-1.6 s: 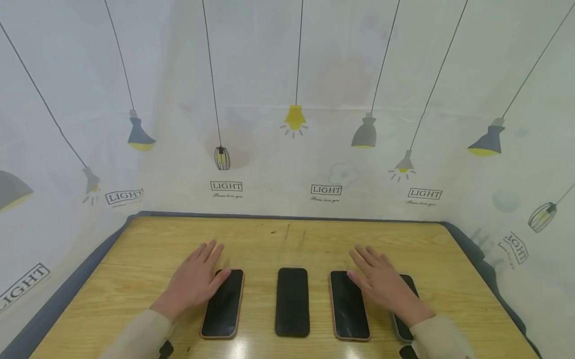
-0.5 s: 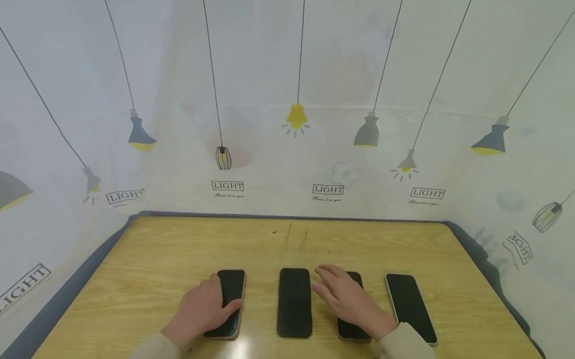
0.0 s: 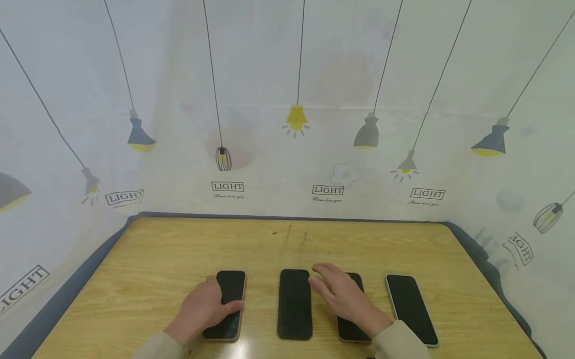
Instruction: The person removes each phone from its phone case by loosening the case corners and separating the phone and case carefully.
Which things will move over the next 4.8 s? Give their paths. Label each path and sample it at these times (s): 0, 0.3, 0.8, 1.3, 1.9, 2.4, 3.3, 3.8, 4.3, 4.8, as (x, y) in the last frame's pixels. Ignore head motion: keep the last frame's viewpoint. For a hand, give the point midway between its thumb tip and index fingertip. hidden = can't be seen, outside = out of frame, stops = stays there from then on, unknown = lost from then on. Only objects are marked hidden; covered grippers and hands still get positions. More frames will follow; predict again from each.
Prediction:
smartphone with black screen: (226, 304) (229, 302) (242, 292) (266, 283) (284, 281) (290, 275) stops
pink phone case: (226, 305) (229, 303) (242, 293) (266, 284) (284, 282) (290, 276) stops
left hand: (231, 288) (234, 288) (242, 274) (261, 266) (276, 264) (282, 272) (282, 275) (280, 274) (280, 273) (277, 271)
right hand: (310, 267) (307, 266) (304, 262) (297, 253) (301, 250) (305, 244) (303, 245) (303, 244) stops

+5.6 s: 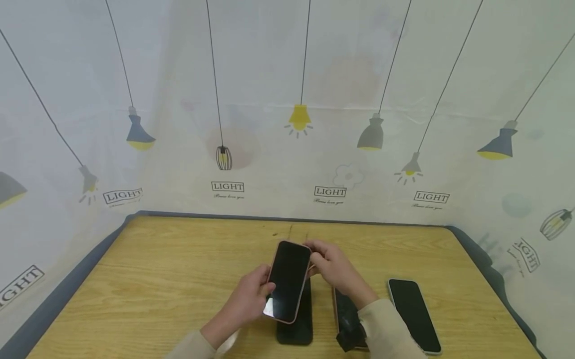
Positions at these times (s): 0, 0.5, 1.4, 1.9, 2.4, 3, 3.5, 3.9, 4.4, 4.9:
smartphone with black screen: (287, 281) (287, 282) (280, 268) (281, 266) (284, 268) (285, 268) (281, 269) (277, 269) (274, 263) (276, 261)
pink phone case: (287, 282) (287, 283) (280, 269) (281, 267) (284, 269) (285, 269) (281, 270) (277, 270) (274, 264) (275, 262)
left hand: (278, 275) (278, 276) (271, 261) (271, 259) (273, 260) (274, 262) (272, 262) (271, 262) (266, 257) (267, 256)
right hand: (303, 249) (302, 248) (285, 281) (282, 295) (283, 294) (286, 294) (284, 296) (282, 298) (290, 297) (283, 300)

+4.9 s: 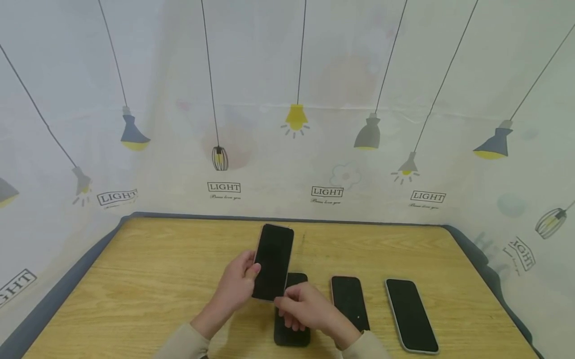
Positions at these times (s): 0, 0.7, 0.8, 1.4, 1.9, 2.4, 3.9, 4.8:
smartphone with black screen: (273, 262) (274, 263) (273, 263) (270, 265) (274, 265) (283, 260) (281, 246) (273, 242)
pink phone case: (272, 263) (272, 264) (271, 264) (268, 265) (255, 269) (253, 274) (241, 288) (241, 287)
left hand: (264, 257) (264, 260) (264, 261) (262, 263) (256, 265) (246, 269) (235, 284) (235, 283)
right hand: (280, 301) (277, 295) (278, 295) (281, 291) (284, 289) (292, 282) (287, 262) (279, 257)

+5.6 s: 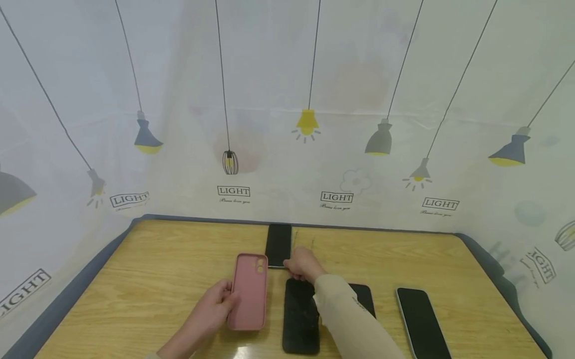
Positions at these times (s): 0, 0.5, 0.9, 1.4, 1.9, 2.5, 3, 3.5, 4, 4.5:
pink phone case: (248, 292) (247, 298) (249, 306) stops
left hand: (242, 287) (241, 291) (243, 298) (243, 304) (241, 308) (258, 301) (292, 308) (298, 311) (302, 311) (304, 308)
right hand: (289, 265) (299, 263) (306, 268) (311, 271) (312, 277) (320, 280) (326, 279) (331, 279) stops

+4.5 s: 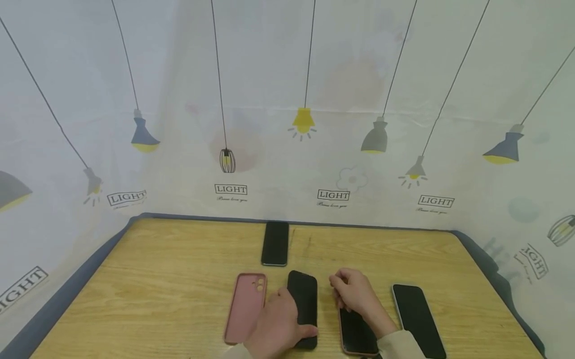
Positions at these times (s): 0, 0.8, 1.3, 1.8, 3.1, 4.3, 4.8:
smartphone with black screen: (303, 308) (305, 300) (311, 298) stops
black phone case: (303, 309) (305, 300) (311, 299) stops
left hand: (301, 305) (299, 291) stops
right hand: (329, 277) (327, 270) (325, 265) (325, 264) (326, 260) (323, 258) (326, 268)

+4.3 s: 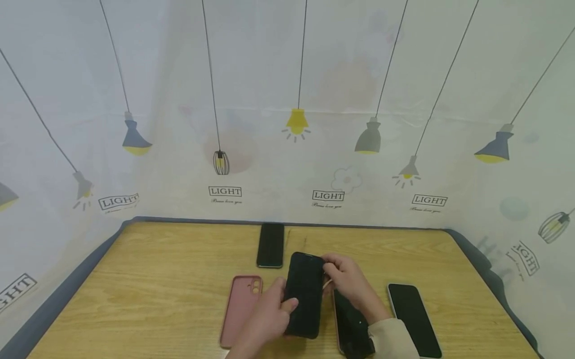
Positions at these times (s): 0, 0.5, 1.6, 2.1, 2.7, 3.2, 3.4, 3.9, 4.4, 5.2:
smartphone with black screen: (305, 294) (306, 297) (301, 301) (297, 302) (295, 290) (292, 283) stops
black phone case: (305, 295) (306, 298) (301, 302) (297, 303) (295, 291) (292, 284) stops
left hand: (297, 288) (298, 291) (293, 292) (291, 292) (289, 284) (286, 275) stops
right hand: (318, 259) (322, 269) (321, 272) (321, 272) (315, 270) (303, 290) (300, 297) (297, 305) stops

